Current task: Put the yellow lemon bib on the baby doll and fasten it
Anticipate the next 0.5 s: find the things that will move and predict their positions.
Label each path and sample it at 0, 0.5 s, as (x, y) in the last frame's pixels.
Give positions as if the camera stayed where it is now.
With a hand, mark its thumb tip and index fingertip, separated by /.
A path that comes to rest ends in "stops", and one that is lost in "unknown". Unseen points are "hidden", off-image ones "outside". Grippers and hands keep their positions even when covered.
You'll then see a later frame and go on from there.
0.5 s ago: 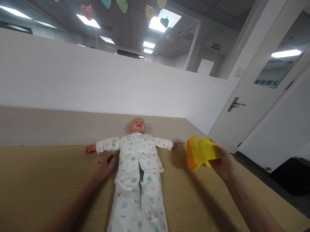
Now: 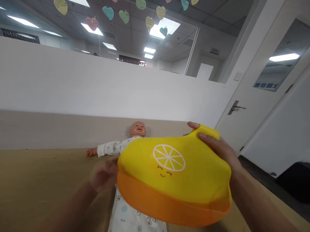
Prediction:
yellow lemon bib: (173, 173) (148, 152)
right hand: (199, 133)/(190, 124) (177, 123)/(166, 116)

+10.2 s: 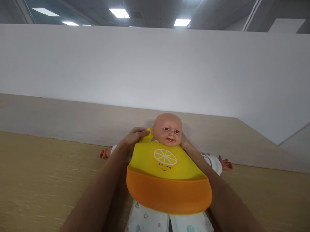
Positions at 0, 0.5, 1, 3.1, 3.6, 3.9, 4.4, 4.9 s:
yellow lemon bib: (168, 171) (167, 170) (165, 170) (162, 162) (165, 165) (165, 165) (163, 166) (164, 160)
baby doll in white pajamas: hidden (167, 177) (166, 176) (165, 195) stops
left hand: (151, 133)/(148, 137) (150, 132)/(148, 135) (153, 131)/(154, 130) (142, 150)/(143, 147) (137, 165)/(138, 157) unknown

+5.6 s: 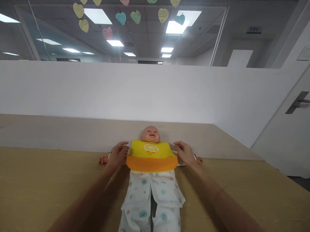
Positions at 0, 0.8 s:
left hand: (127, 149)/(129, 145) (120, 159)/(124, 155)
right hand: (175, 147)/(173, 146) (182, 155)/(180, 155)

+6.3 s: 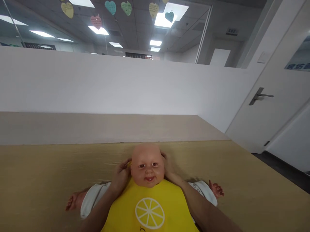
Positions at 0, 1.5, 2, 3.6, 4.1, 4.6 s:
yellow lemon bib: (149, 214) (149, 210) (147, 205) (250, 170) (207, 147) (230, 166)
left hand: (136, 166)/(139, 159) (135, 169)/(140, 165) (133, 157)/(126, 145) unknown
right hand: (157, 154)/(155, 158) (157, 156)/(156, 161) (162, 143)/(162, 142) (237, 102)/(237, 104) (224, 120)/(226, 123) (257, 152)/(258, 152)

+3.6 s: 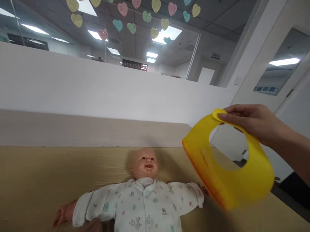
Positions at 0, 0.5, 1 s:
yellow lemon bib: (225, 166) (195, 152) (214, 170)
right hand: (216, 115)/(217, 117) (209, 129)/(210, 132) (234, 157)/(236, 157)

